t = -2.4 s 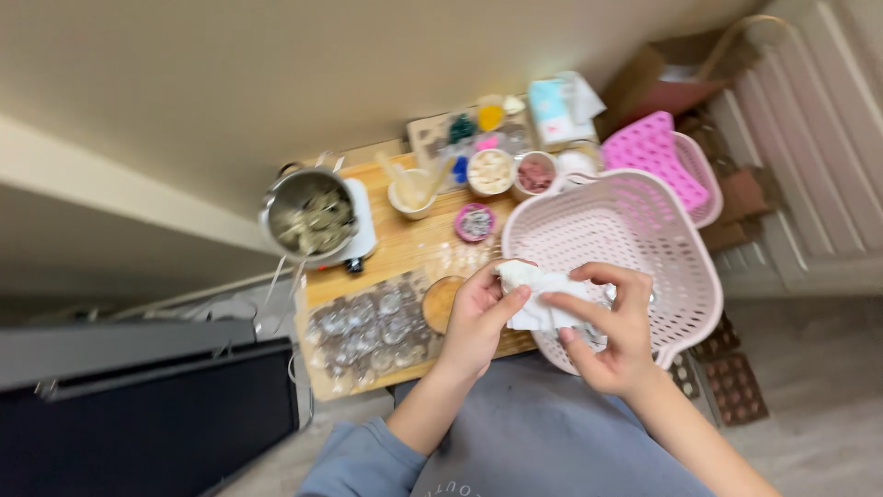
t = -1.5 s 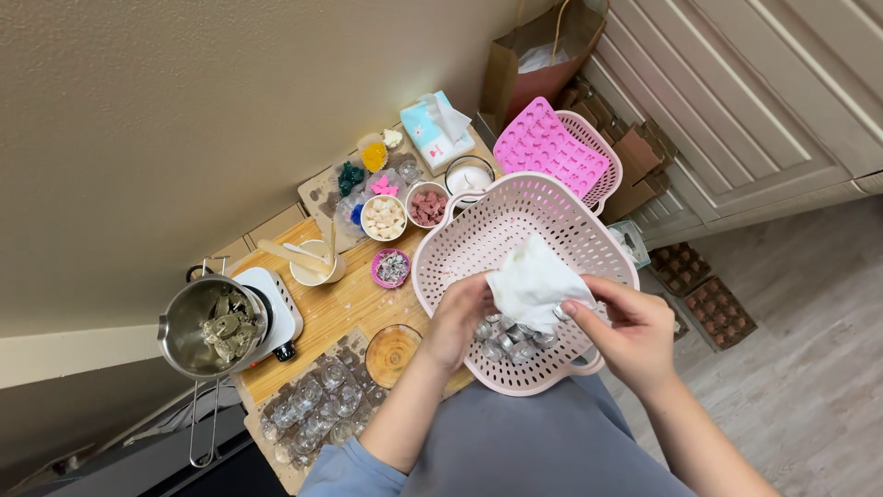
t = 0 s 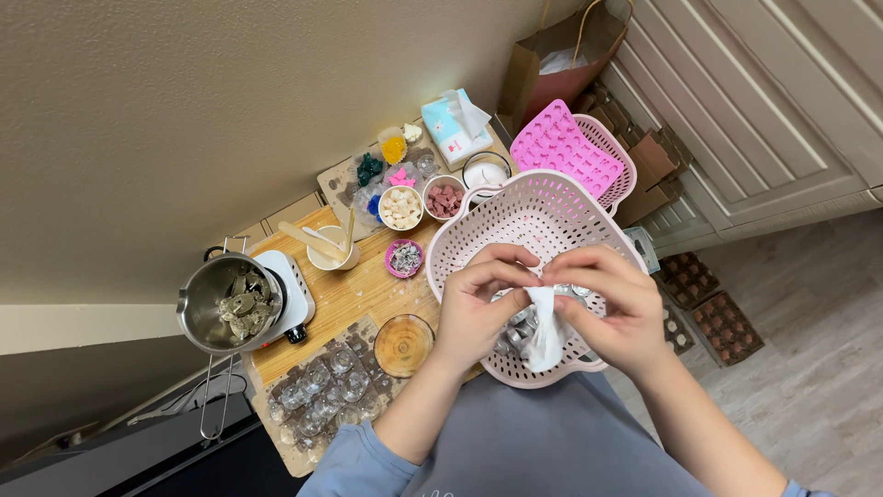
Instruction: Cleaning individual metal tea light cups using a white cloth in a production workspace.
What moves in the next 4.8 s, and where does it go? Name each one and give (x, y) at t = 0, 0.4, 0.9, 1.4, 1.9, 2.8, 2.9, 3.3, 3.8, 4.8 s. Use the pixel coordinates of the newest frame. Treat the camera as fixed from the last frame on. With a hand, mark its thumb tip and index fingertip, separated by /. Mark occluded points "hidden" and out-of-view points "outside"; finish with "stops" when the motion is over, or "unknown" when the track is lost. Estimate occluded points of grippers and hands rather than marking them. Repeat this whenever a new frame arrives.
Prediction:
white cloth: (544, 326) (528, 320) (523, 321) (528, 302) (539, 274) (524, 253) (539, 281) (598, 321) (582, 335) (596, 295)
left hand: (535, 298)/(536, 285) (525, 299)/(528, 284) (519, 297)/(525, 285) (509, 282)/(508, 278) (469, 252)/(488, 234) (489, 269)/(455, 219) (450, 278)/(438, 225) (552, 285)/(548, 270) (571, 313)/(566, 299) (572, 314)/(569, 286)
right hand: (555, 301)/(554, 273) (552, 294)/(555, 282) (557, 294)/(560, 284) (564, 294)/(566, 281) (609, 250)/(600, 240) (604, 262)/(607, 252) (604, 267)/(609, 266) (596, 293)/(603, 285) (582, 289)/(591, 279) (617, 246)/(594, 224)

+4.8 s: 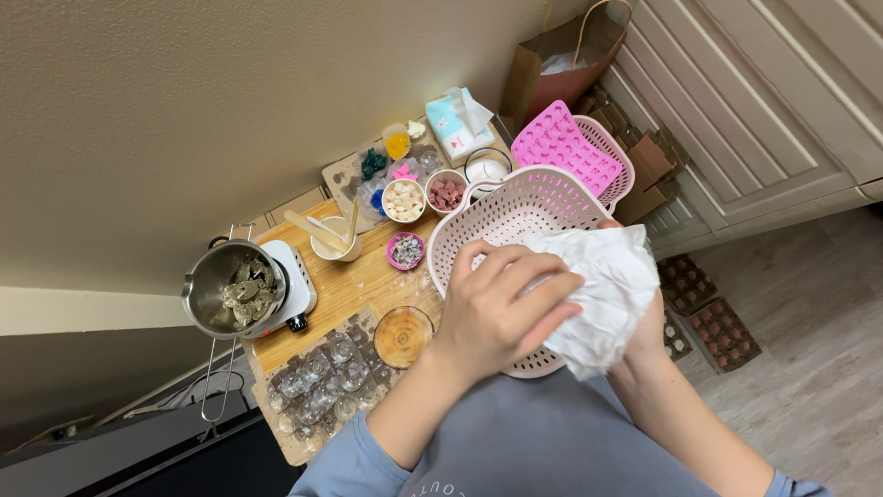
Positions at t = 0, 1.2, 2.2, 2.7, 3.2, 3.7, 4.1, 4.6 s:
white cloth: (600, 293) (540, 297) (493, 260) (408, 306) (408, 308) (404, 302) (446, 292) (504, 299)
clear tea light cup: hidden hidden hidden hidden hidden (321, 382) (400, 332) (476, 313)
left hand: (577, 310)/(575, 281) (518, 280)/(516, 268) (367, 354)/(357, 343) (320, 395)/(298, 389) (345, 377)/(317, 378) (334, 380)/(310, 363) (420, 342)/(391, 310) (500, 323)/(495, 282)
right hand: (622, 246)/(599, 224) (554, 300)/(555, 275) (498, 246)/(491, 238) (407, 289)/(402, 287) (404, 292)/(402, 290) (408, 290)/(406, 287) (451, 299)/(450, 296) (515, 293)/(513, 280)

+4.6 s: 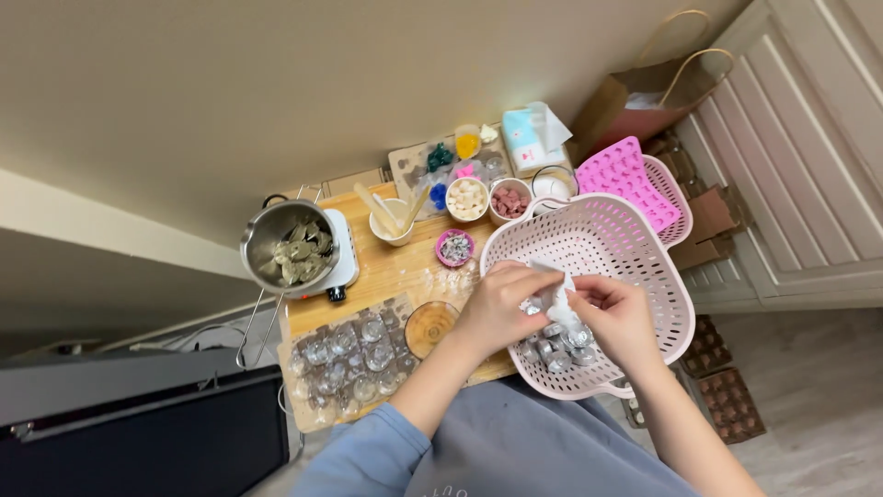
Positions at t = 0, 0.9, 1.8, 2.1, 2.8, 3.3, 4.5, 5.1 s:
white cloth: (559, 297) (563, 291) (554, 291) (550, 291) (559, 288) (561, 290) (570, 278) (582, 278)
clear tea light cup: (534, 302) (548, 284) (545, 297) (545, 297) (552, 299) (536, 303) hidden hidden
left hand: (554, 317)/(560, 276) (552, 281)/(551, 279) (546, 281)/(549, 294) (545, 280)/(545, 311) (568, 314)/(547, 299) (572, 315)/(561, 270) (567, 294)/(558, 285) (579, 276)/(559, 288)
right hand: (567, 295)/(566, 284) (574, 298)/(564, 283) (569, 285)/(566, 274) (568, 282)/(566, 272) (564, 297)/(562, 293) (566, 302)/(554, 297) (565, 299)/(564, 286) (585, 288)/(583, 279)

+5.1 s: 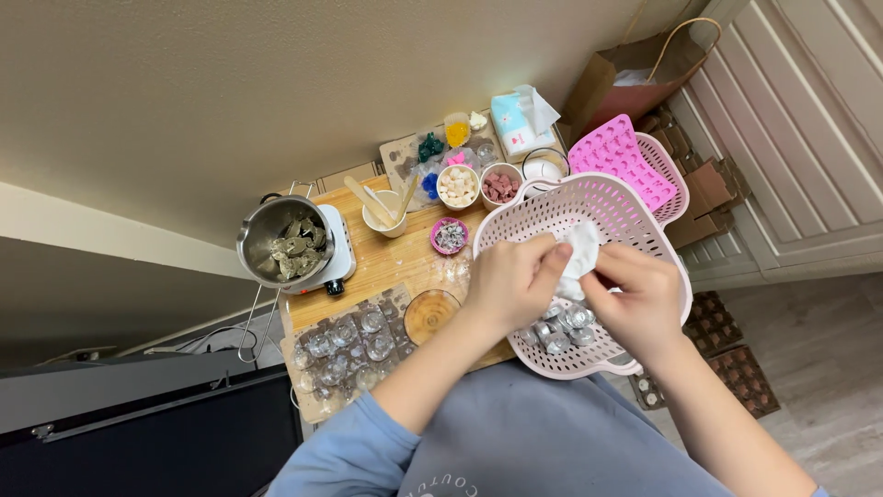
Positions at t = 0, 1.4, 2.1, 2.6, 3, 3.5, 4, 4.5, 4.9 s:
white cloth: (577, 257) (572, 256) (565, 310) (590, 280) (536, 316) (581, 282) (596, 260) (556, 269) (540, 272)
clear tea light cup: hidden hidden hidden (522, 266) (505, 272) (488, 277) (471, 283) (343, 345) (339, 349)
left hand: (572, 255)/(554, 268) (568, 269)/(566, 253) (557, 292)/(546, 274) (503, 232)/(526, 244) (523, 253)/(539, 262) (537, 259)/(536, 250) (445, 258)/(469, 262) (326, 338)/(336, 330) (341, 343)/(338, 345)
right hand: (580, 267)/(578, 258) (569, 274)/(567, 267) (555, 303)/(554, 316) (602, 279)/(604, 259) (549, 306)/(539, 290) (568, 274)/(557, 282) (596, 254)/(590, 259) (556, 260)/(563, 252) (542, 262)/(548, 254)

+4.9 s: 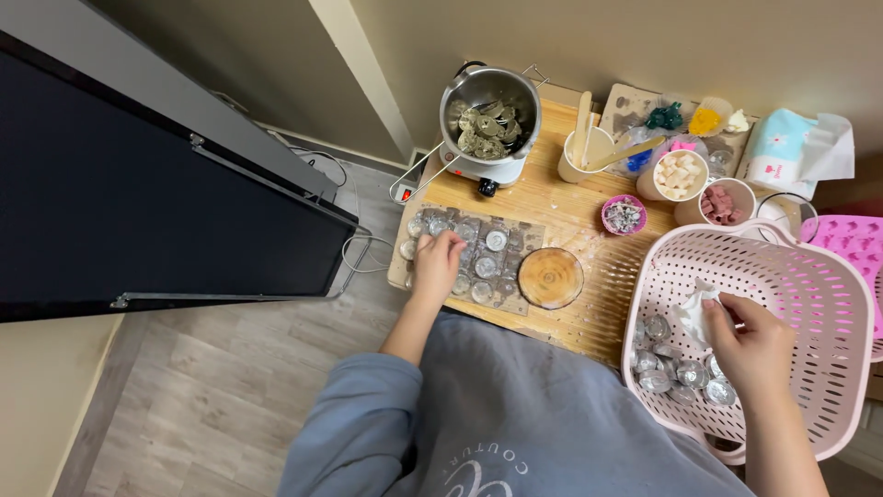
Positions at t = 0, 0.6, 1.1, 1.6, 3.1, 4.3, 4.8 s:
white cloth: (697, 312) (698, 317) (697, 319) (700, 322) (732, 348) (707, 314) (728, 297)
left hand: (462, 244)/(458, 242) (468, 250)/(462, 242) (460, 261)/(459, 253) (502, 284)/(484, 260) (735, 353)/(755, 304) (736, 311)/(706, 280) (695, 301)/(685, 301)
right hand: (709, 304)/(719, 302) (710, 312)/(720, 309) (713, 313)/(722, 312) (714, 315)/(723, 314) (736, 336)/(712, 322) (706, 316)/(701, 297) (734, 311)/(747, 296)

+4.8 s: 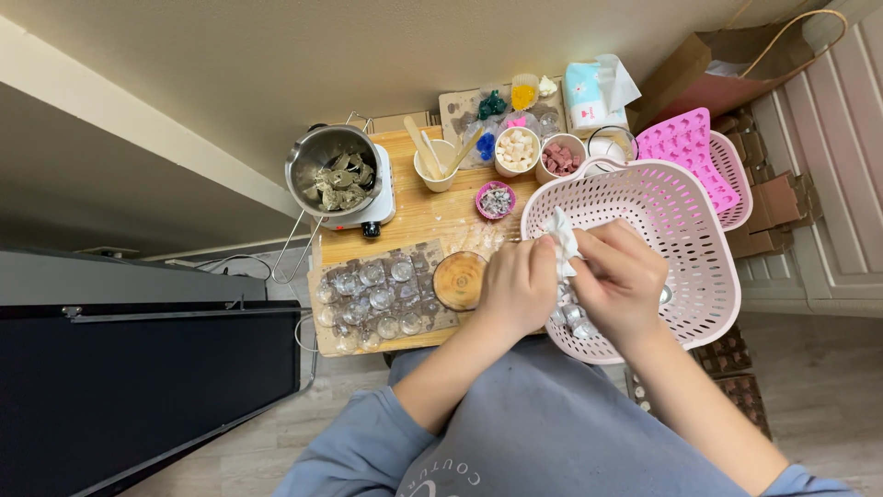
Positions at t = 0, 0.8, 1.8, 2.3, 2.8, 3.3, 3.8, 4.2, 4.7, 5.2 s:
white cloth: (560, 240) (560, 236) (550, 257) (553, 244) (548, 265) (566, 252) (567, 255) (572, 263) (562, 274) (549, 267)
clear tea light cup: hidden hidden hidden hidden hidden hidden (533, 254) (546, 269) (556, 276) (533, 270)
left hand: (550, 251)/(549, 252) (548, 241)/(547, 256) (538, 251)/(533, 261) (545, 245)/(540, 261) (539, 249)/(536, 270) (548, 247)/(547, 262) (553, 244)/(539, 254) (564, 295)/(557, 243) (573, 293)/(573, 242) (548, 288)/(542, 236)
right hand: (571, 249)/(571, 233) (570, 245)/(570, 229) (566, 257)/(563, 238) (555, 255)/(557, 242) (555, 264)/(551, 249) (569, 258)/(568, 247) (579, 260)/(579, 252) (586, 256)/(583, 253) (605, 248)/(559, 250) (559, 252)/(539, 257)

